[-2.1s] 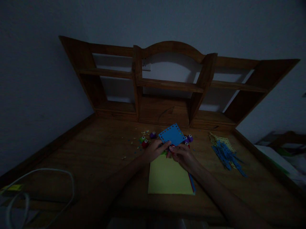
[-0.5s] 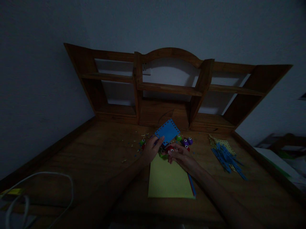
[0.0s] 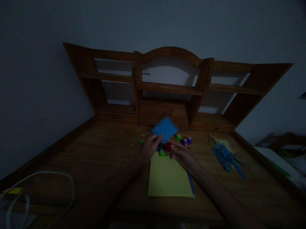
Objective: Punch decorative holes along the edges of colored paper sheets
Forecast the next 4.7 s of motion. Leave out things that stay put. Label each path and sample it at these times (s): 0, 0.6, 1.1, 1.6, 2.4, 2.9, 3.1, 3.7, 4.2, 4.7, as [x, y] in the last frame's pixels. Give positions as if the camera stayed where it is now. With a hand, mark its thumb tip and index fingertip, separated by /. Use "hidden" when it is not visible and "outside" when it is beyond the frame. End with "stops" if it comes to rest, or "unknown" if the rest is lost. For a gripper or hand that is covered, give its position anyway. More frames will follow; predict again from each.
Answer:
blue hole-punched paper square: [165, 129] [165, 129] [168, 130] [168, 132] [169, 132] [168, 132] [169, 134] [172, 139] stops
red craft punch: [169, 147] [175, 143] [172, 146] stops
left hand: [162, 137]/[160, 143] [162, 137]/[161, 144] [167, 141]/[166, 143] [166, 141]/[166, 145] [167, 142]/[167, 145] [167, 143]/[167, 145] [167, 142]/[169, 142] stops
right hand: [172, 148]/[170, 145] [177, 144]/[176, 140] [172, 149]/[172, 143] [173, 148]/[173, 142] [172, 148]/[173, 144] [172, 148]/[173, 142] [172, 149]/[172, 143] [170, 152]/[172, 147] stops

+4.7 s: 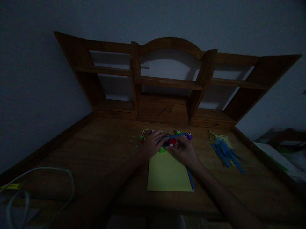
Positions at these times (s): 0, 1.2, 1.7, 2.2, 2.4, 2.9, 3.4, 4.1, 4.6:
blue hole-punched paper square: [173, 136] [170, 134] [170, 134] [170, 134] [169, 134] [168, 134] [167, 133] [165, 131] [160, 127]
red craft punch: [173, 142] [173, 144] [172, 144] [172, 145] [172, 145] [172, 145] [170, 143] [169, 143] [178, 138]
left hand: [166, 139]/[169, 137] [167, 144]/[168, 147] [167, 141]/[165, 148] [168, 142]/[168, 147] [167, 140]/[167, 142] [167, 142]/[167, 141] [166, 139]/[165, 143] [163, 136]/[161, 142] [159, 132]/[158, 137]
right hand: [169, 147]/[172, 143] [174, 143]/[176, 147] [173, 143]/[174, 146] [172, 144]/[174, 147] [172, 144]/[174, 146] [171, 145]/[173, 147] [171, 143]/[172, 148] [170, 145]/[168, 145] [182, 134]/[176, 136]

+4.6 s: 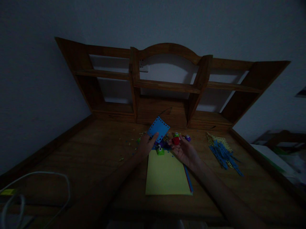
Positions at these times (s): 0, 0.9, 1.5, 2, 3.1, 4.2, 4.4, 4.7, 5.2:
red craft punch: [176, 141] [180, 142] [179, 145] [178, 142] [179, 141] [183, 144] [183, 145] [184, 145] [184, 139]
right hand: [180, 136]/[174, 138] [179, 139]/[176, 142] [174, 147]/[176, 147] [175, 145]/[175, 142] [179, 138]/[178, 140] [185, 142]/[179, 140] [186, 143]/[180, 140] [187, 144]/[181, 141] [187, 136]/[184, 131]

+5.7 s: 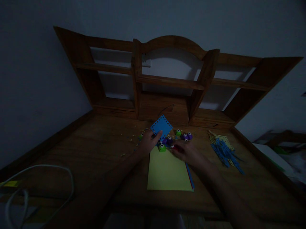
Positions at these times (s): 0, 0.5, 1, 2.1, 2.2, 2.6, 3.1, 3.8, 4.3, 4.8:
blue hole-punched paper square: [162, 127] [162, 127] [161, 127] [161, 127] [160, 127] [161, 126] [161, 127] [160, 127] [152, 121] [149, 119]
red craft punch: [176, 148] [179, 144] [186, 134] [181, 149] [181, 149] [180, 147] [177, 148] [187, 143] stops
left hand: [162, 133]/[159, 138] [161, 133]/[159, 138] [161, 132]/[159, 137] [161, 132]/[158, 137] [161, 132]/[158, 137] [161, 132]/[158, 138] [161, 132]/[158, 138] [160, 132]/[158, 137] [153, 126]/[154, 131] [149, 124]/[151, 132]
right hand: [174, 151]/[172, 148] [177, 146]/[175, 142] [191, 130]/[187, 132] [180, 152]/[178, 146] [180, 152]/[178, 147] [180, 150]/[175, 145] [177, 151]/[174, 150] [183, 137]/[181, 134] [180, 134]/[175, 131] [166, 132]/[167, 132]

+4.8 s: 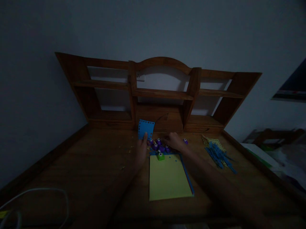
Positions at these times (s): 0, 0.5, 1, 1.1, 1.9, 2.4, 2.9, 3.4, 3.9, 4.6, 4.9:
blue hole-punched paper square: [146, 130] [146, 130] [157, 135] [158, 135] [158, 133] [161, 132] [163, 133] [163, 132] [167, 135] [169, 137] [169, 138]
purple craft punch: [159, 142] [159, 141] [175, 135] [175, 138] [170, 145] [169, 145] [169, 146] stops
left hand: [146, 134]/[149, 141] [142, 133]/[151, 143] [151, 134]/[162, 137] [152, 134]/[163, 138] [160, 141]/[162, 139] [160, 141]/[160, 137] [161, 142]/[160, 146] [160, 141]/[159, 148] [163, 143]/[165, 143] [164, 145]/[164, 149] [164, 146]/[165, 149]
right hand: [163, 140]/[163, 140] [158, 143]/[162, 143] [173, 135]/[173, 132] [174, 139]/[174, 134] [170, 150]/[170, 143] [169, 151]/[169, 143] [170, 151]/[170, 143] [170, 150]/[169, 143] [170, 150]/[170, 145] [171, 148]/[172, 151] [171, 148]/[174, 153]

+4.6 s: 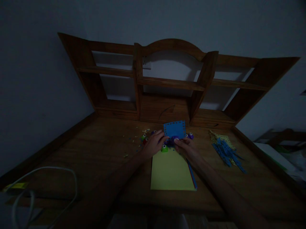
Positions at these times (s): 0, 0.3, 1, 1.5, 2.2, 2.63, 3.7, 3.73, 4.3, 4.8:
blue hole-punched paper square: [175, 130] [174, 130] [173, 134] [171, 132] [169, 129] [170, 130] [172, 135] [172, 135] [170, 134] [167, 130]
purple craft punch: [175, 139] [176, 140] [175, 143] [172, 143] [175, 141] [174, 141] [176, 143] [176, 143] [174, 144] [171, 144]
right hand: [176, 140]/[177, 144] [176, 141]/[179, 146] [175, 143]/[178, 145] [172, 145]/[174, 146] [174, 143]/[174, 141] [174, 142]/[174, 142] [176, 143]/[174, 141] [176, 143]/[174, 141] [174, 144]/[172, 143] [171, 147]/[171, 144]

